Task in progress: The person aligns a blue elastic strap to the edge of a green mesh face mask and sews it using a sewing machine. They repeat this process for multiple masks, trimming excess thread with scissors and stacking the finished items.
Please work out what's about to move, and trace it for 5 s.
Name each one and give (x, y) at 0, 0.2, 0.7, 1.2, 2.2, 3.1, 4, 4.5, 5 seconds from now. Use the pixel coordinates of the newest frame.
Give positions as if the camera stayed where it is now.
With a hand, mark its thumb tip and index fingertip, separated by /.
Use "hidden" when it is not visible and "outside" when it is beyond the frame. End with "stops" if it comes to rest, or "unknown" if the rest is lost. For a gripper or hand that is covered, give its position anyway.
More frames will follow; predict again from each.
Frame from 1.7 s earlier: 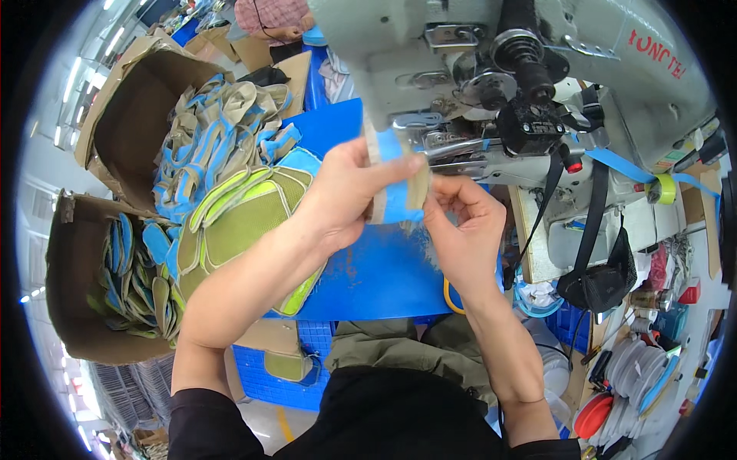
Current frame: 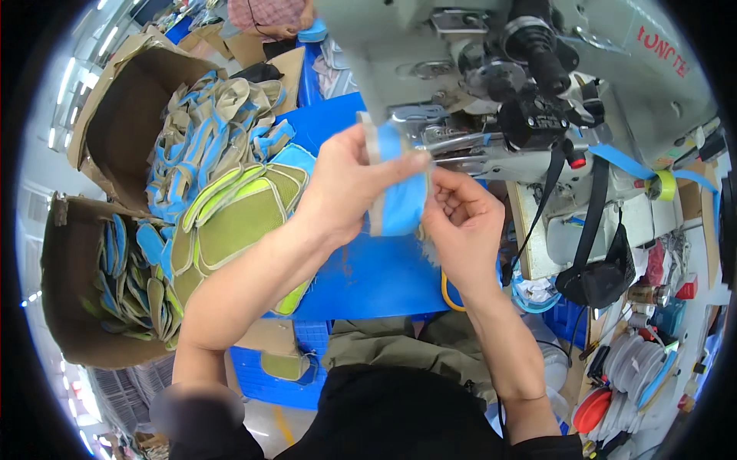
left hand: (421, 160)/(413, 144) (406, 175)/(405, 154) (397, 174)/(401, 160) (413, 177)/(405, 152) (386, 164)/(402, 162) (429, 167)/(421, 156) (409, 176)/(409, 172) (430, 176)/(422, 170) (396, 181)/(402, 171)
right hand: (418, 201)/(421, 173) (413, 199)/(414, 172) (408, 206)/(413, 178) (412, 210)/(414, 183) (415, 218)/(416, 195) (422, 221)/(422, 200) (416, 223)/(418, 198) (422, 220)/(422, 203) (416, 209)/(418, 184)

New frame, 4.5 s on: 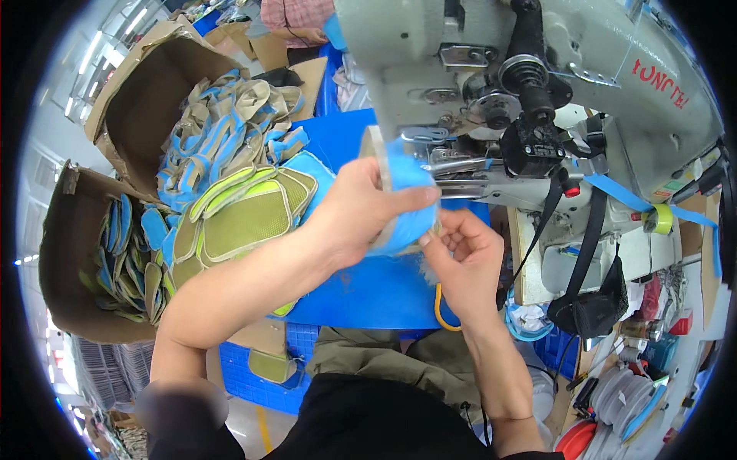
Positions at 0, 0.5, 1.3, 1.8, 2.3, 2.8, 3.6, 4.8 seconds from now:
green mesh pouch with blue lining: (401, 193) (398, 195) (402, 197) (393, 190) (394, 194) (394, 201) (391, 189) (399, 211)
left hand: (433, 194)/(426, 188) (400, 195)/(407, 187) (421, 198)/(416, 182) (407, 200)/(410, 185) (414, 201)/(414, 185) (417, 189)/(417, 172) (409, 194)/(409, 169) (419, 183)/(408, 152)
right hand: (421, 235)/(423, 219) (417, 224)/(421, 201) (421, 224)/(426, 209) (412, 215)/(426, 198) (413, 217)/(422, 200) (415, 212)/(421, 198) (395, 220)/(412, 202) (409, 226)/(414, 200)

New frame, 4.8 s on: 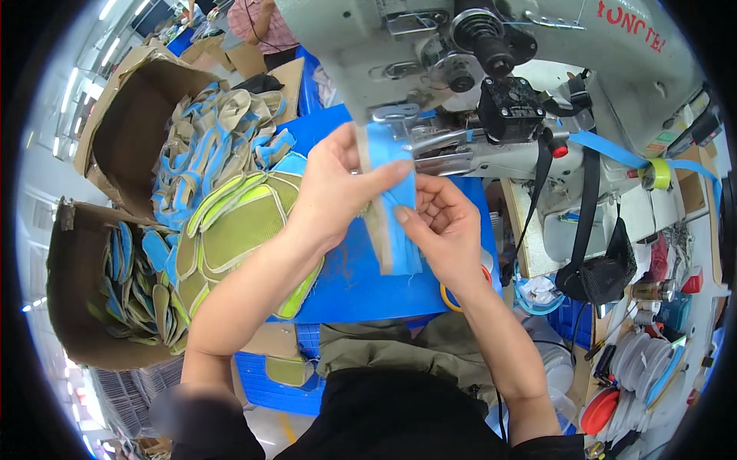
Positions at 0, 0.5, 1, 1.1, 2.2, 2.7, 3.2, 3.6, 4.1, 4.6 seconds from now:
green mesh pouch with blue lining: (389, 198) (397, 206) (395, 203) (397, 205) (404, 199) (399, 200) (393, 209) (388, 190) (389, 175) (377, 155)
left hand: (406, 167)/(392, 138) (411, 169)/(396, 138) (385, 164)/(384, 148) (392, 164)/(389, 147) (397, 183)/(390, 152) (392, 184)/(392, 172) (389, 156)/(391, 146) (390, 169)/(389, 156) (383, 158)/(383, 138) (350, 130)/(353, 129)
right hand: (401, 211)/(404, 185) (408, 208)/(409, 179) (406, 215)/(407, 188) (406, 211)/(404, 183) (563, 152)/(536, 156) (417, 197)/(416, 180) (415, 190)/(401, 172) (417, 193)/(407, 179) (417, 178)/(414, 171) unknown

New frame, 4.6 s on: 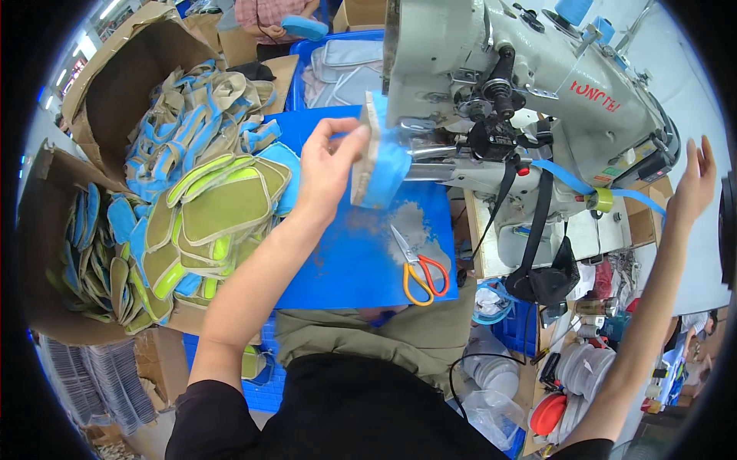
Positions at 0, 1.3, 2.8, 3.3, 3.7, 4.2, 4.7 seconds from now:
green mesh pouch with blue lining: (380, 155) (349, 206) (335, 263) (336, 265) (333, 262) (329, 278) (329, 352)
left hand: (364, 130)/(362, 130) (343, 205)/(349, 207) (358, 329)/(362, 311) (328, 347)/(326, 340) (320, 342)/(323, 336) (324, 251)/(328, 228) (321, 310)/(352, 314)
right hand: (692, 141)/(700, 138) (424, 297)/(424, 260) (373, 239)/(379, 220) (360, 233)/(363, 212) (358, 232)/(358, 212) (355, 238)/(362, 240) (366, 300)/(370, 314)

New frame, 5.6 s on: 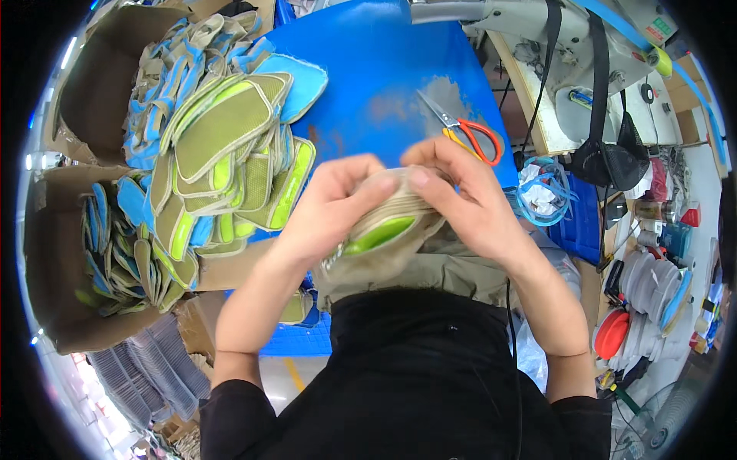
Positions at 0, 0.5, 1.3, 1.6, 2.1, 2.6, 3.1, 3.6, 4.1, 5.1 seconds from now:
green mesh pouch with blue lining: (380, 228) (403, 242) (431, 239) (438, 234) (445, 222) (414, 210) (406, 202) (402, 194) (403, 186) (415, 258)
left hand: (388, 179)/(395, 193) (407, 188)/(409, 193) (372, 234)/(404, 228) (377, 210)/(417, 206) (380, 184)/(422, 184) (336, 173)/(366, 171) (326, 179)/(357, 167) (402, 192)/(384, 107) (363, 179)/(369, 143) (355, 263)/(392, 253)
right hand: (413, 171)/(415, 172) (426, 160)/(418, 164) (484, 162)/(477, 173) (499, 158)/(480, 164) (507, 155)/(480, 160) (497, 161)/(476, 160) (480, 154)/(452, 150) (411, 187)/(410, 172) (440, 183)/(441, 168) (455, 239)/(454, 217)

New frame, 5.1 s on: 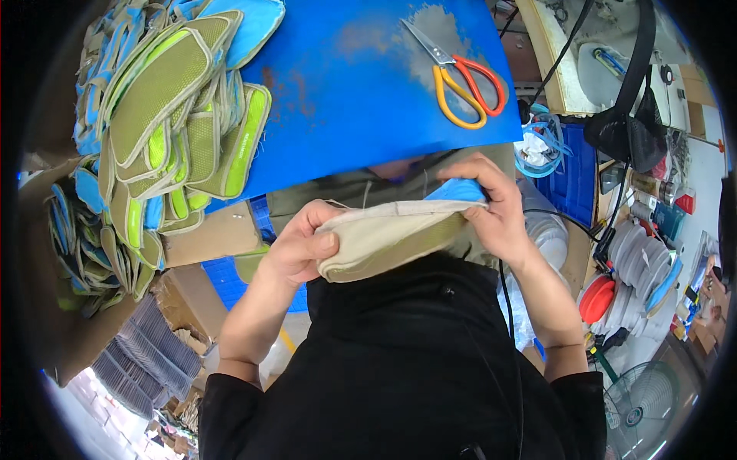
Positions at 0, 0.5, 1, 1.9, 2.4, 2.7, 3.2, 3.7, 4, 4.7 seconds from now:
green mesh pouch with blue lining: (397, 233) (405, 242) (397, 258) (420, 254) (432, 263) (438, 269) (444, 245) (446, 240) (441, 243) (419, 190)
left hand: (321, 249)/(368, 226) (360, 281)/(387, 243) (380, 301)/(394, 267) (407, 274)/(423, 260) (416, 275)/(432, 271) (428, 279)/(443, 278) (407, 262)/(427, 257) (418, 226)/(449, 219) (404, 234)/(435, 219) (367, 169)/(336, 171)
right hand: (447, 208)/(446, 179) (448, 201)/(453, 213) (433, 217)/(450, 225) (468, 224)/(469, 212) (483, 196)/(475, 237) (491, 195)/(505, 238) (519, 160)/(522, 197) (511, 155)/(508, 179) (508, 151)/(500, 177) (509, 187)/(512, 191)

